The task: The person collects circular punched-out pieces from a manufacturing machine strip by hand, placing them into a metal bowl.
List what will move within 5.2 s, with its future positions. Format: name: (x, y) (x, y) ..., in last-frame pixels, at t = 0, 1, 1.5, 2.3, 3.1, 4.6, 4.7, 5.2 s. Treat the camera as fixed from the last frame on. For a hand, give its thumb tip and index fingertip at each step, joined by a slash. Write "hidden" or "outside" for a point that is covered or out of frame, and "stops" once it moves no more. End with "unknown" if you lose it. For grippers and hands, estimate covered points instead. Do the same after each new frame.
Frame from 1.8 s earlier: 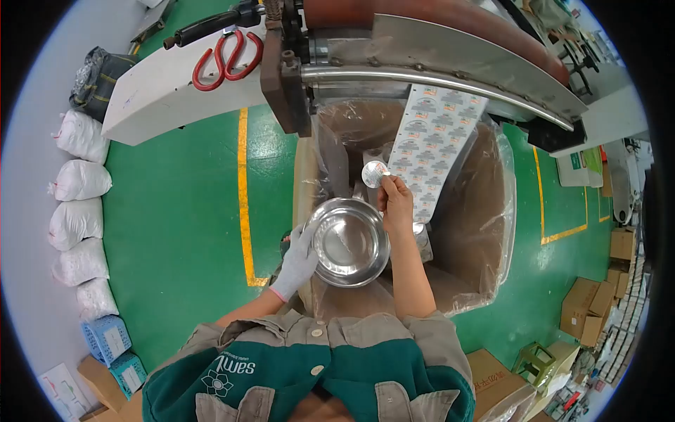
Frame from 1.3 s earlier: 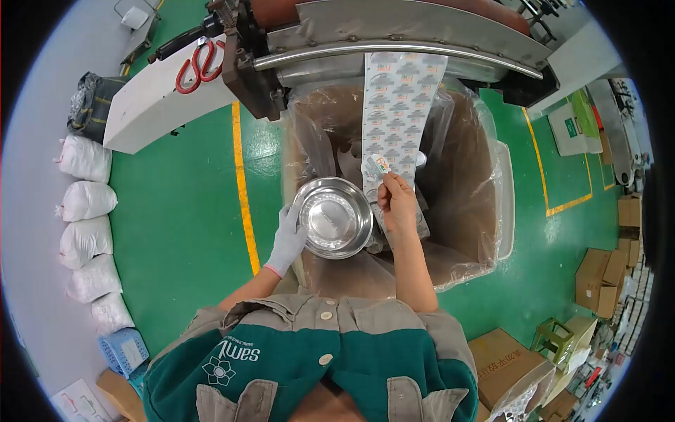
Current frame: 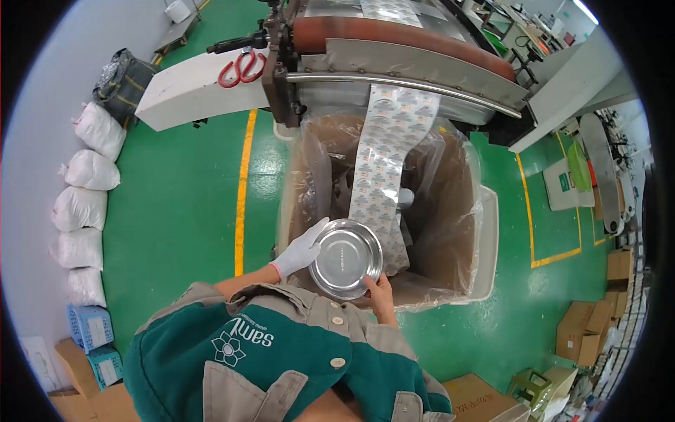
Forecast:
stainless steel bowl: (345, 258) (420, 270) (419, 264) (434, 197) (443, 196) stops
left hand: (317, 245)/(325, 220) (300, 215)/(280, 199) (299, 215)/(288, 205) (296, 192)/(288, 185) (315, 193)/(307, 187) (312, 144)/(310, 134) (315, 141)/(315, 131) (307, 164)/(297, 148)
right hand: (366, 276)/(365, 272) (434, 285)/(436, 290) (433, 276)/(436, 287) (455, 195)/(457, 195) (463, 192)/(467, 196) (463, 196)/(468, 200) (465, 194)/(469, 197) (458, 204)/(462, 197)

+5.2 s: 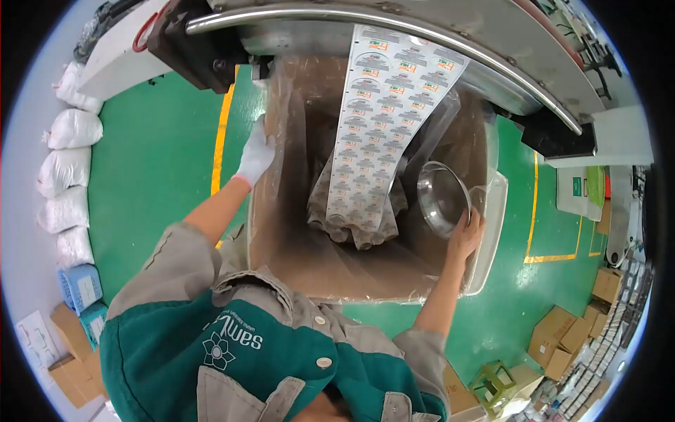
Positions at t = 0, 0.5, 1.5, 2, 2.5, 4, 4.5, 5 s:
stainless steel bowl: (443, 200) (350, 218) (362, 203) (396, 168) (400, 214) (377, 146) (384, 222) (374, 233)
plastic-lined cardboard box: (371, 185) (373, 188) (372, 184) (371, 185) (374, 187) (370, 184) (361, 190) (359, 196)
right hand: (464, 215)/(471, 207) (357, 251)/(359, 245) (392, 207)/(382, 216) (428, 203)/(422, 192) (409, 213)/(416, 219) (423, 183)/(412, 166) (401, 217)/(403, 223) (395, 236)/(398, 233)

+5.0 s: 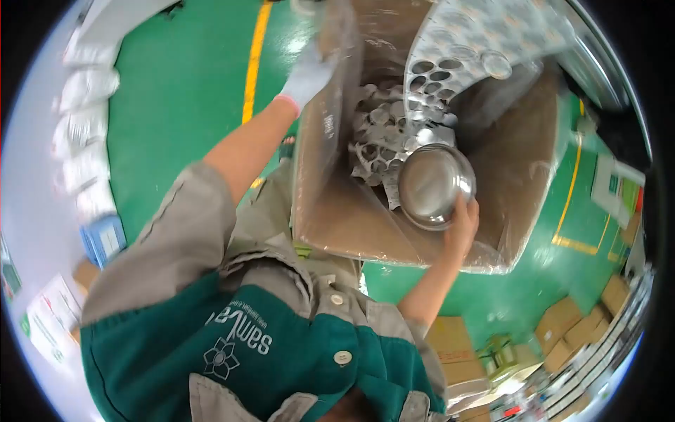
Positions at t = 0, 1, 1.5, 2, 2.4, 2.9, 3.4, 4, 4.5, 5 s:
stainless steel bowl: (436, 187) (396, 314) hidden hidden hidden (359, 292) (376, 311) (404, 267) (409, 216) (392, 214)
left hand: (337, 53)/(326, 35) (241, 235)/(238, 232) (276, 244)/(276, 243) (304, 164)/(301, 160) (305, 209)/(305, 204) (309, 204)/(310, 199) (288, 167)/(292, 156) (336, 122)/(361, 119) (346, 152)/(351, 142) (359, 142)/(357, 131)
right hand: (460, 195)/(461, 191) (357, 291)/(359, 292) (358, 307)/(358, 308) (348, 297)/(348, 297) (334, 288)/(334, 287) (329, 271)/(328, 271) (375, 315)/(389, 319) (406, 277)/(417, 282) (404, 233)/(410, 236) (392, 230)/(402, 238)

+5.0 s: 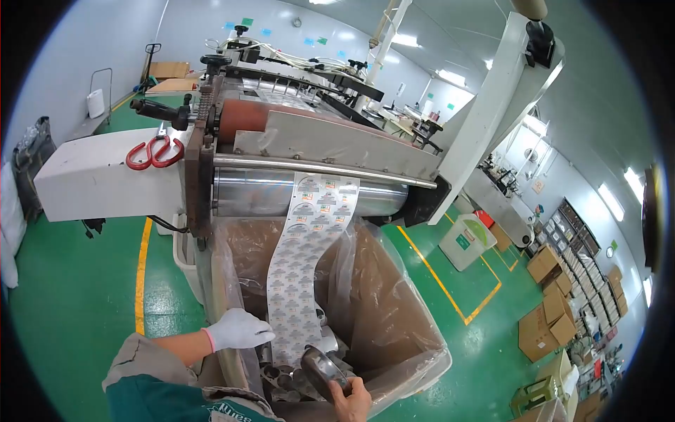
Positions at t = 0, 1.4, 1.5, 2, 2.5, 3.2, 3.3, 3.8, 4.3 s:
stainless steel bowl: (325, 372) (311, 392) (312, 392) (311, 391) (311, 391) (316, 390) (316, 387) (320, 385) (323, 386)
left hand: (271, 336)/(264, 334) (265, 352)/(255, 348) (265, 351)/(259, 347) (266, 351)/(261, 347) (265, 352)/(257, 349) (269, 352)/(259, 349) (268, 351)/(258, 349) (271, 346)/(265, 343) (274, 344)/(275, 338)
right hand: (334, 381)/(346, 384) (318, 399)/(334, 399) (318, 399)/(335, 399) (317, 398)/(333, 398) (317, 399)/(333, 398) (321, 397)/(336, 398) stops

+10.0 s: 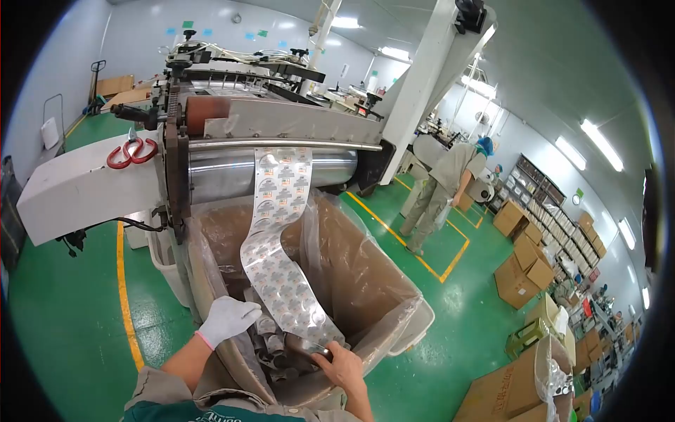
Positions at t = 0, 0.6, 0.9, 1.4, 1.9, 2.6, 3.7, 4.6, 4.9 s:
stainless steel bowl: (307, 346) (306, 348) (308, 349) (308, 349) (307, 348) (307, 349) (305, 347) (321, 330) (292, 312)
right hand: (314, 355)/(330, 354) (313, 356)/(327, 353) (314, 355)/(328, 351) (315, 354)/(329, 350) (315, 354)/(328, 349) (315, 354)/(329, 351) (316, 345)/(326, 342) (311, 316)/(320, 311) (299, 300)/(309, 294)

